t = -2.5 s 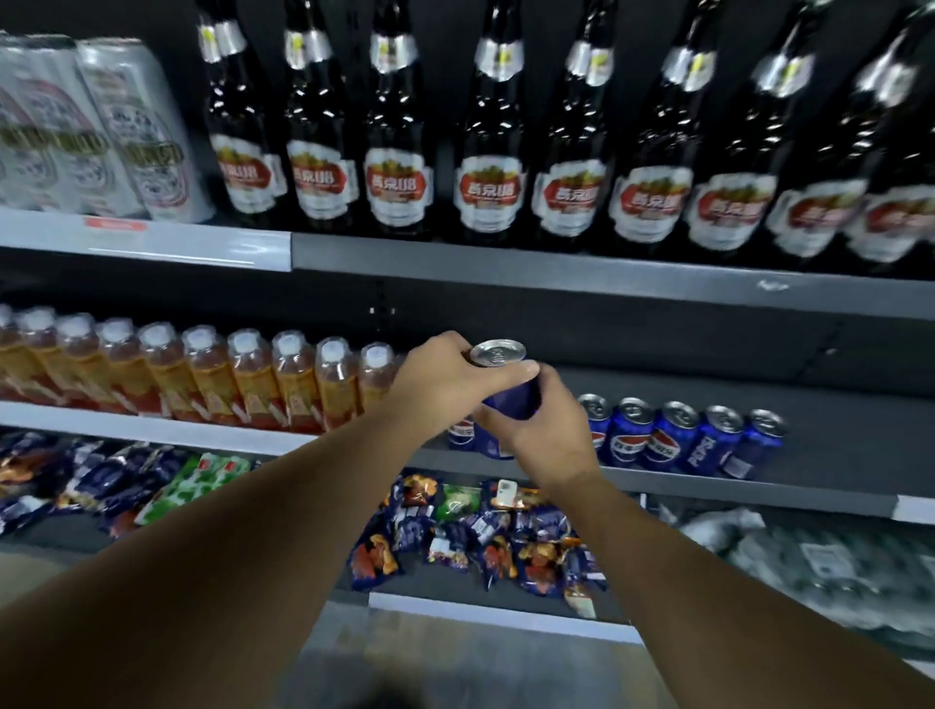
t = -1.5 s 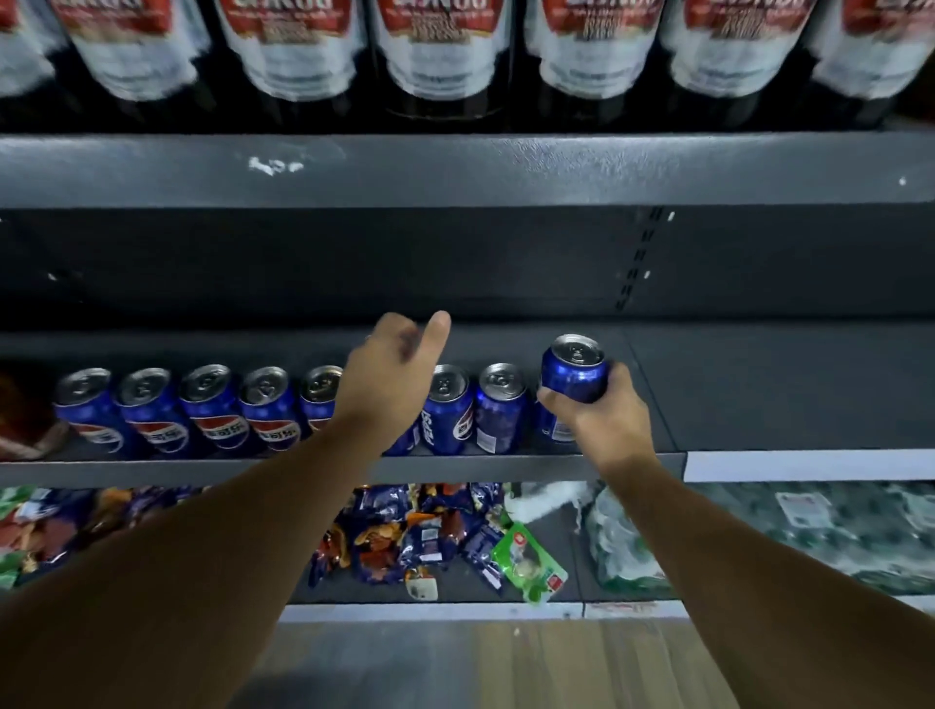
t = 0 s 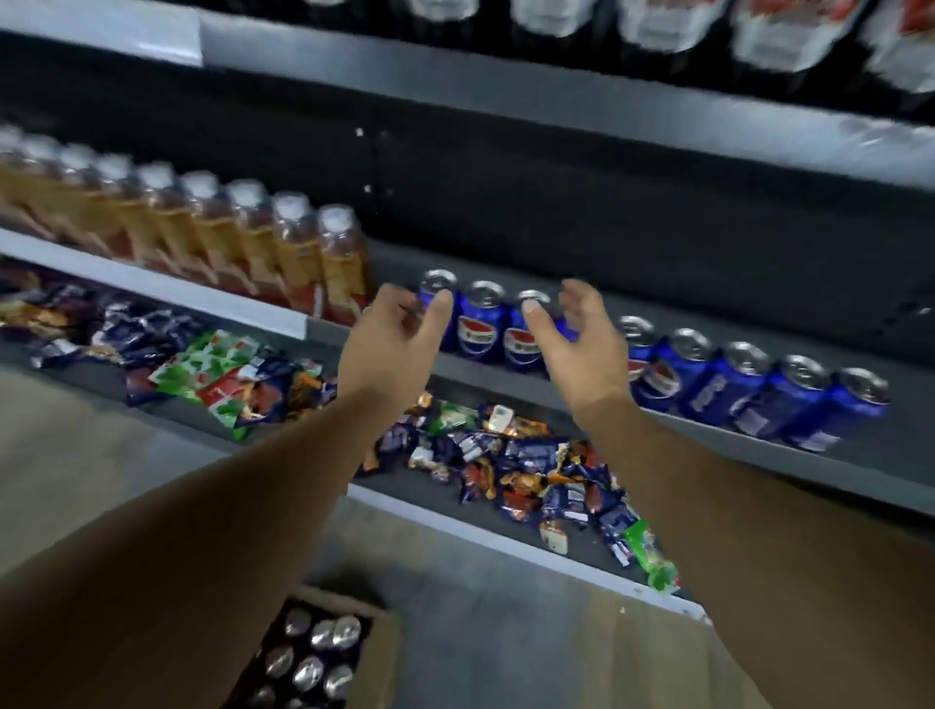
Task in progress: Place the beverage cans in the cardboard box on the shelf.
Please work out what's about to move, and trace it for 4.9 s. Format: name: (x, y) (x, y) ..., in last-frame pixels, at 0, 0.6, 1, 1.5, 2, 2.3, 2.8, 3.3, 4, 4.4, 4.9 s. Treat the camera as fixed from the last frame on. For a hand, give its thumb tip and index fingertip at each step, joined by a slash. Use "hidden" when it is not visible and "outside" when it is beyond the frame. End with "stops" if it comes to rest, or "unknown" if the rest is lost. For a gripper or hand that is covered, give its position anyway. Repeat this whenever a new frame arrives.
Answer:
blue Pepsi can: hidden outside outside outside outside (260, 650) (218, 408) (386, 291) outside outside (909, 422)
left hand: (443, 292)/(424, 316) (176, 509)/(170, 522) (259, 628)/(249, 642) outside/(311, 674) outside/(315, 686) (277, 668)/(262, 626) (274, 382)/(246, 377) (441, 241)/(391, 271) (856, 245)/(770, 282) (874, 293)/(809, 302) (833, 307)/(783, 307)
right hand: (528, 300)/(561, 279) (202, 505)/(248, 475) (259, 623)/(292, 598) (307, 631)/(325, 615) (327, 631)/(345, 615) (302, 579)/(320, 562) (273, 430)/(305, 371) (362, 319)/(423, 283) (926, 318)/outside outside (865, 429)/(913, 417)

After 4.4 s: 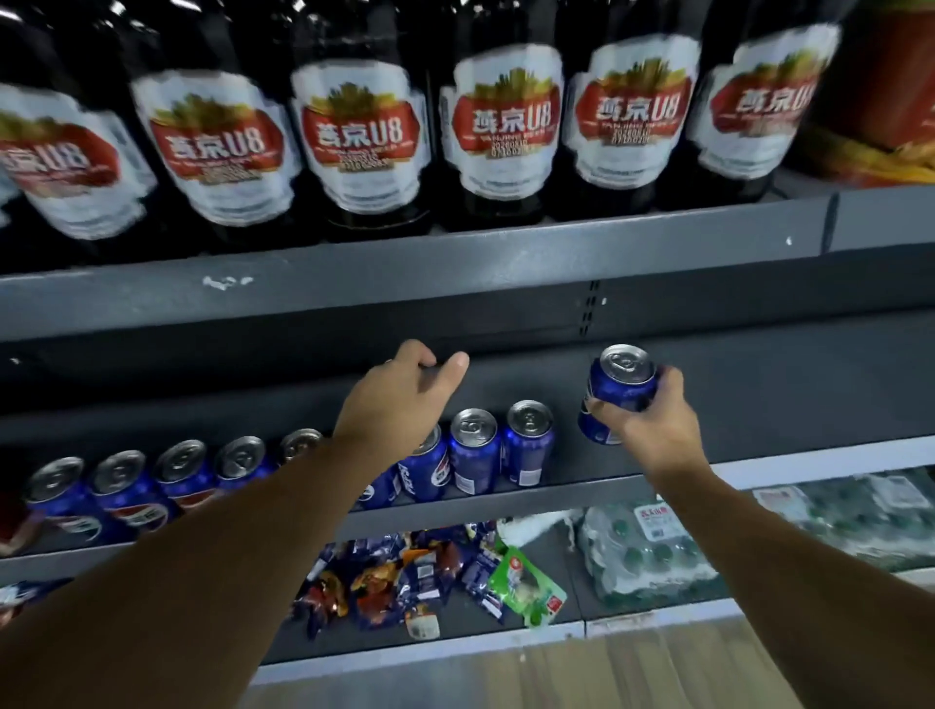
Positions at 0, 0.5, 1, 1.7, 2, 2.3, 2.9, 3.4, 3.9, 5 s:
blue Pepsi can: (618, 392) (582, 436) (581, 435) (580, 433) (580, 433) (580, 433) (580, 433) hidden hidden hidden
left hand: (459, 355)/(435, 369) (458, 366)/(436, 370) (450, 381)/(428, 384) (414, 351)/(392, 353) (268, 358)/(258, 361) (136, 405)/(136, 404) outside outside outside outside
right hand: (587, 404)/(633, 378) (557, 453)/(592, 423) (555, 452)/(591, 421) (551, 368)/(610, 335) (399, 355)/(470, 315) (298, 383)/(387, 327) (54, 476)/(196, 390) outside outside outside

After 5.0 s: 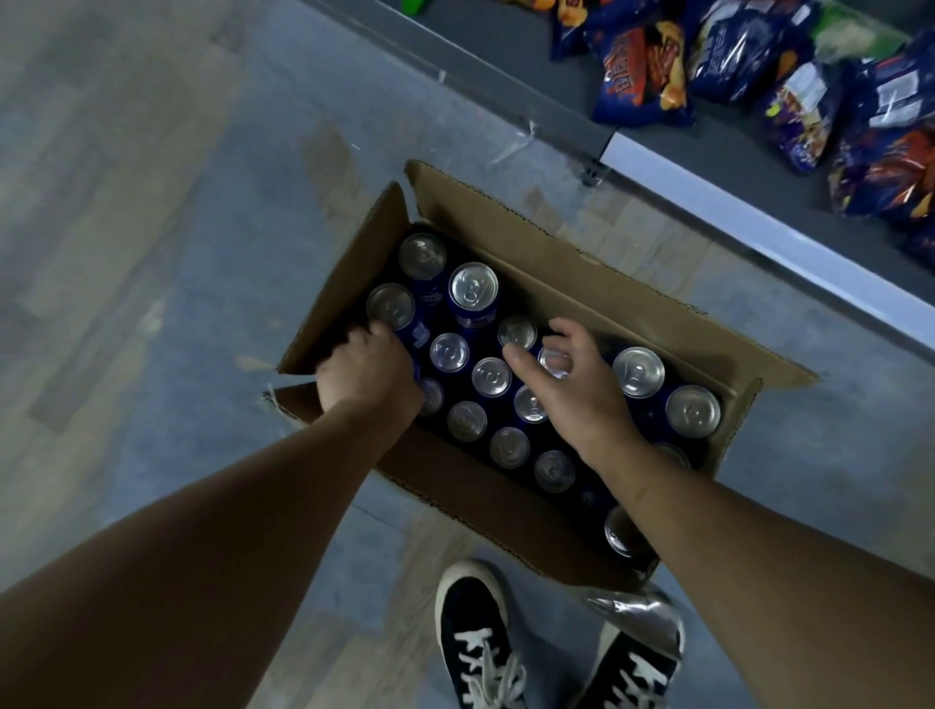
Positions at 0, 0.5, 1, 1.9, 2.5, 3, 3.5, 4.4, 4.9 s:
blue Pepsi can: (377, 371) (474, 180) hidden hidden hidden hidden hidden hidden hidden
left hand: (420, 382)/(373, 330) (517, 244)/(422, 158) unknown
right hand: (507, 344)/(547, 315) (523, 303)/(546, 170) unknown

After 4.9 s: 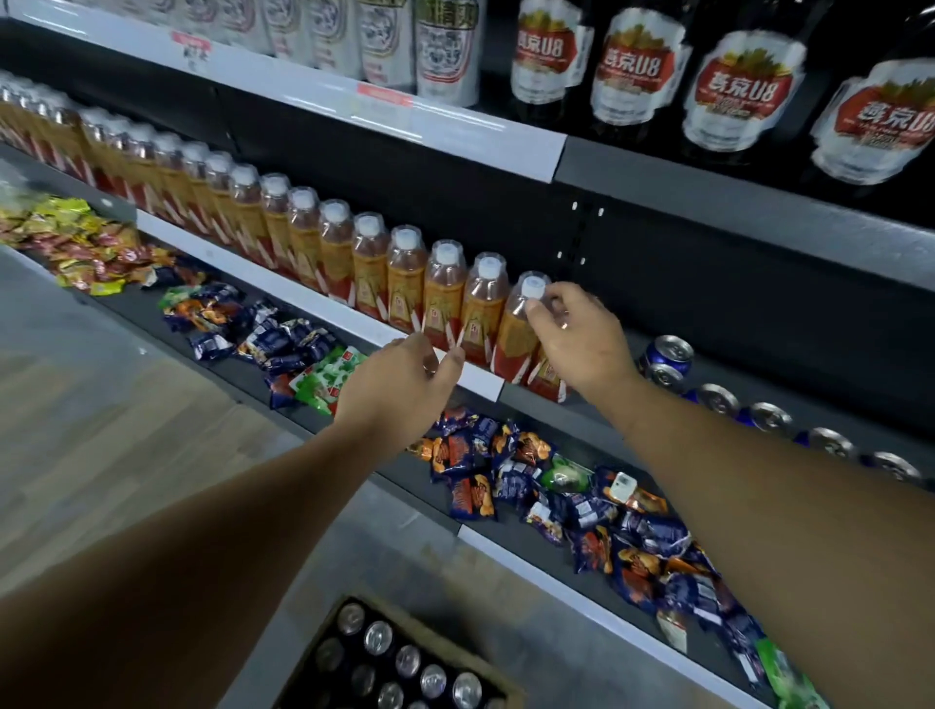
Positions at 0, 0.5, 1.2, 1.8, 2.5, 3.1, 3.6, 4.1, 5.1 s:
blue Pepsi can: (378, 639) (378, 639) (378, 639) (378, 639) (380, 632) (407, 551) (572, 360) (754, 308) (715, 367)
left hand: (457, 346)/(430, 374) (378, 450)/(356, 476) (392, 698)/(372, 689) outside (396, 642)/(362, 620) (423, 543)/(396, 521) (580, 324)/(531, 315) (615, 303)/(564, 301) (609, 373)/(572, 369)
right hand: (530, 298)/(541, 291) (439, 395)/(454, 381) (403, 679)/(410, 670) (412, 696)/(417, 685) (413, 674)/(418, 661) (401, 585)/(428, 535) (529, 382)/(567, 353) (723, 307)/(740, 330) (691, 372)/(708, 357)

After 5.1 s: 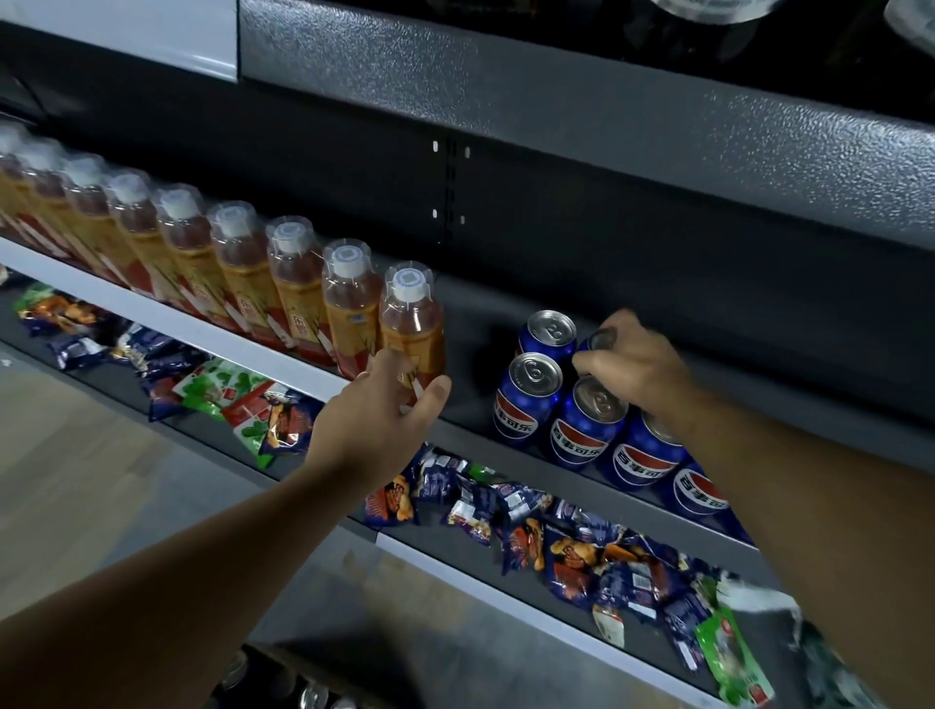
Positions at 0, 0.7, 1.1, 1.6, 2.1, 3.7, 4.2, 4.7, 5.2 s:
blue Pepsi can: outside outside outside outside outside outside (296, 671) (375, 515) (645, 304)
left hand: (446, 376)/(411, 369) (443, 389)/(408, 387) (428, 404)/(393, 393) (349, 435)/(317, 418) (145, 497)/(131, 482) outside (317, 671)/(301, 626) (416, 503)/(393, 461) (643, 266)/(581, 261)
right hand: (574, 359)/(600, 335) (570, 353)/(602, 327) (576, 334)/(618, 309) (539, 337)/(587, 308) (324, 394)/(382, 360) outside (300, 688)/(318, 598) (343, 536)/(379, 429) (594, 313)/(651, 269)

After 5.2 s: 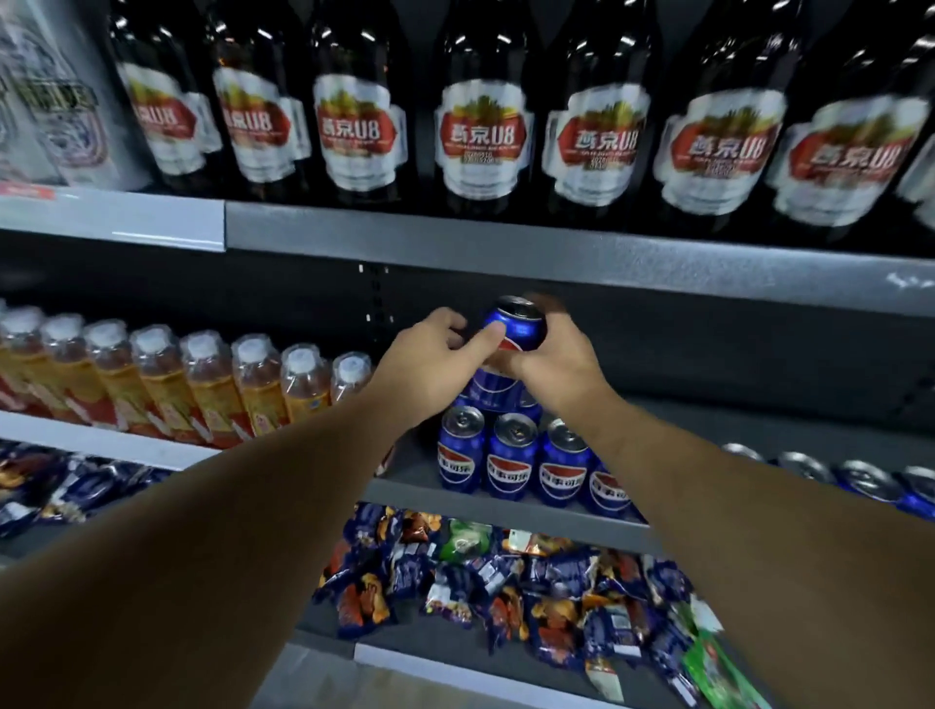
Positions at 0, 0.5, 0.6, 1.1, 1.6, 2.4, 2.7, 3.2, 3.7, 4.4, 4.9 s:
blue Pepsi can: (507, 345) (576, 356) (575, 380) (562, 396) (566, 404) stops
blue Pepsi can: outside outside outside outside outside outside outside outside outside (243, 607) (412, 411)
left hand: (501, 322)/(471, 328) (525, 313)/(501, 332) (537, 320)/(509, 340) (549, 358)/(519, 355) (539, 354)/(511, 349) (216, 539)/(209, 542) outside outside outside (274, 563)/(228, 594) (431, 353)/(401, 390)
right hand: (482, 359)/(509, 324) (557, 354)/(576, 332) (560, 378)/(578, 362) (548, 411)/(565, 376) (542, 357)/(556, 356) (249, 536)/(260, 514) outside outside outside (286, 577)/(299, 496) (370, 418)/(418, 358)

